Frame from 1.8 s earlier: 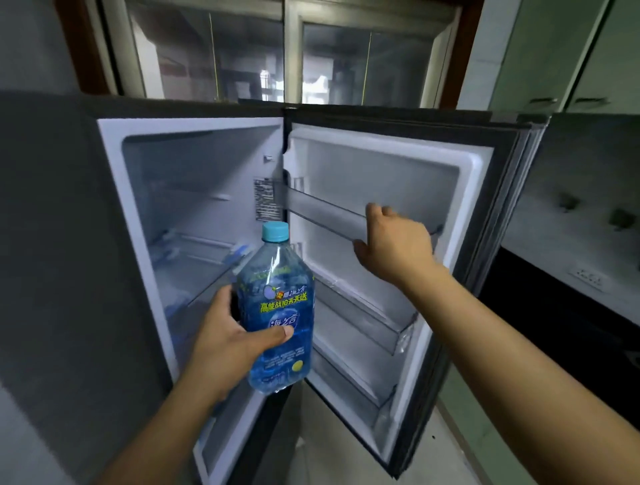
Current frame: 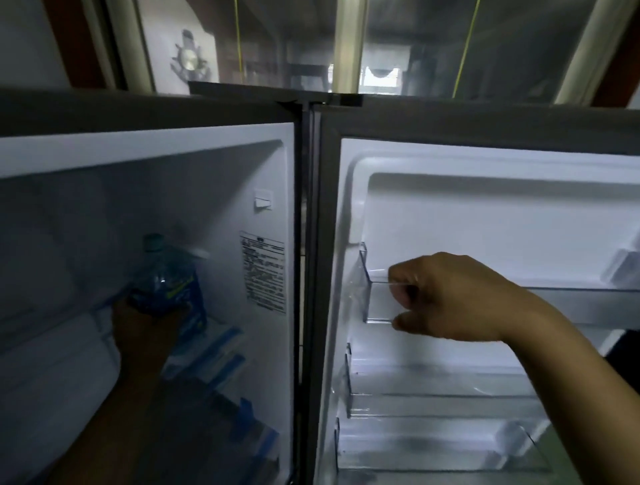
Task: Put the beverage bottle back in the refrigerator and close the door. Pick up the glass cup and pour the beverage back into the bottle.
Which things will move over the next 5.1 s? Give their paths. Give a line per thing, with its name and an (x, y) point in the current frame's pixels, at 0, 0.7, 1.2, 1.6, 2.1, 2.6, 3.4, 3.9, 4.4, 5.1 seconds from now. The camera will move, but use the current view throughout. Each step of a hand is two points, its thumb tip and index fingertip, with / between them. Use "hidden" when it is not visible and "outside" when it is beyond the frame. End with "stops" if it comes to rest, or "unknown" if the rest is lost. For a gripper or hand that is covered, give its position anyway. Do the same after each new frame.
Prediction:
dark grey refrigerator door: (475, 300) (488, 304) (468, 344) (486, 399) outside outside outside outside outside hidden
left hand: (193, 304)/(164, 286) (214, 264)/(199, 256) (531, 335)/(505, 290) outside/(634, 447) outside unknown
right hand: (395, 321)/(412, 299) (395, 320)/(414, 299) (548, 359)/(563, 326) outside unknown

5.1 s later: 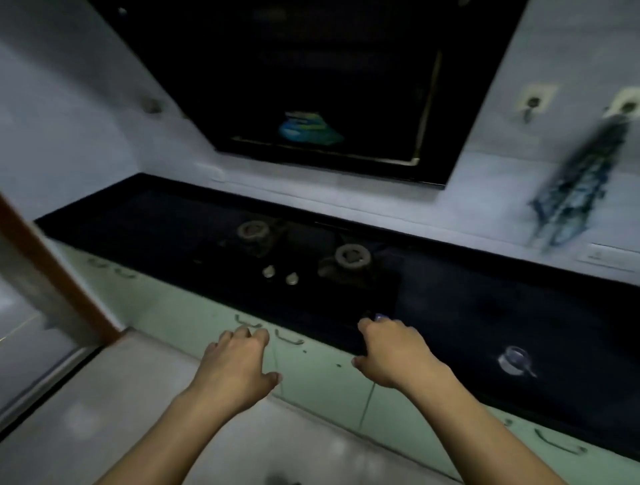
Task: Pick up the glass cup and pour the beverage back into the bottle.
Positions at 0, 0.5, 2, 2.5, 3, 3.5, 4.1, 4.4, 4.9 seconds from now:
small clear glass cup: (515, 361) (515, 361) (516, 346) (484, 326) (401, 314) (294, 303) (198, 265) (156, 254) (96, 235)
left hand: (286, 368)/(269, 336) (405, 318)/(398, 299) (504, 363)/(502, 353) (483, 342)/(479, 332) (401, 331)/(401, 321) (292, 322)/(293, 313) (198, 279)/(196, 272) (156, 266)/(154, 260) (96, 248)/(93, 245)
right hand: (351, 355)/(360, 330) (490, 346)/(506, 336) (517, 351)/(520, 339) (487, 332)/(484, 315) (403, 323)/(398, 300) (289, 310)/(293, 297) (189, 268)/(194, 257) (149, 258)/(152, 248) (88, 240)/(92, 232)

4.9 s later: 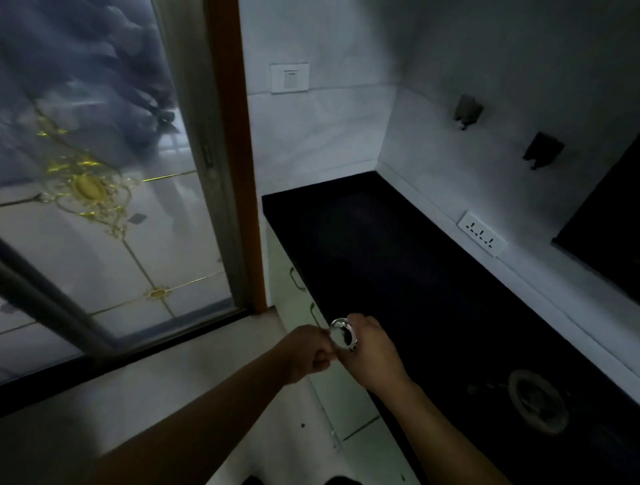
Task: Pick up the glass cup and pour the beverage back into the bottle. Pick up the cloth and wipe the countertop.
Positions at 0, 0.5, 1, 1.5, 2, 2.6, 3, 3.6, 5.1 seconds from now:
small clear glass cup: (343, 335) (333, 254) (340, 229) (338, 227) (336, 233) (336, 235) (336, 235) (336, 235) hidden
left hand: (332, 353)/(332, 350) (324, 266)/(330, 265) (331, 238)/(336, 232) (326, 231)/(335, 234) (328, 236)/(333, 235) (332, 220)/(337, 216) (345, 221)/(357, 218) (391, 383)/(413, 373) unknown
right hand: (332, 346)/(340, 328) (328, 252)/(337, 254) (336, 225)/(345, 229) (333, 222)/(345, 225) (329, 229)/(344, 232) (330, 230)/(344, 232) (355, 243)/(370, 246) (405, 447)/(428, 451) unknown

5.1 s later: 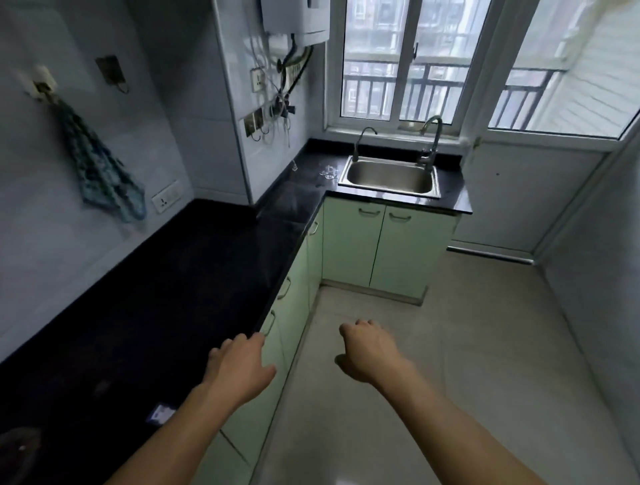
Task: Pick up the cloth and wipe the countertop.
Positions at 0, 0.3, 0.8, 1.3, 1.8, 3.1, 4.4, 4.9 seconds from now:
light blue dotted cloth: (100, 170) (100, 170) (100, 170) (100, 170) (92, 149) (241, 252) (217, 259) (170, 388)
left hand: (276, 362)/(263, 342) (260, 301)/(245, 293) (212, 241)/(198, 240) (108, 159)/(89, 157) (66, 136)/(77, 137) (216, 310)/(196, 327) (221, 337)/(197, 353) (178, 386)/(168, 398)
right hand: (337, 352)/(346, 335) (303, 288)/(308, 275) (240, 231)/(244, 225) (138, 162)/(139, 161) (108, 123)/(117, 122) (261, 260)/(233, 252) (217, 273)/(203, 261) (214, 394)/(166, 395)

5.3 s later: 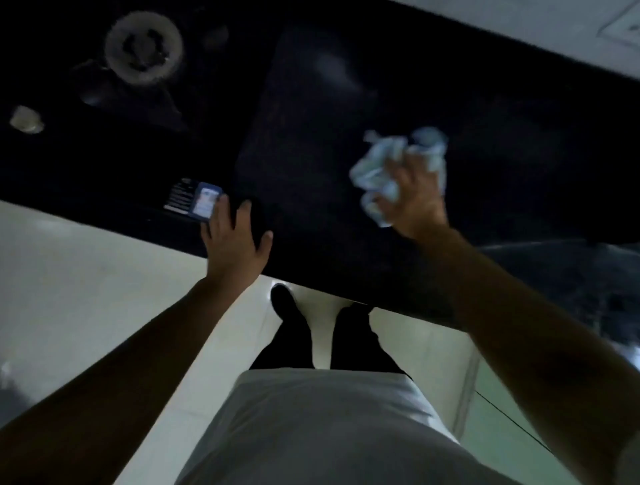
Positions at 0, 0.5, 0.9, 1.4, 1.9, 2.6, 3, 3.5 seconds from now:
light blue dotted cloth: (400, 175) (566, 283) (420, 216) (367, 233) (484, 185) hidden hidden outside
left hand: (266, 237)/(245, 207) (347, 241)/(324, 206) (343, 242)/(323, 203) (342, 245)/(323, 207) (473, 134)/(468, 126) unknown
right hand: (378, 197)/(391, 166) (516, 260)/(563, 271) (440, 234)/(436, 206) (367, 284)/(366, 243) (545, 109)/(493, 123) unknown

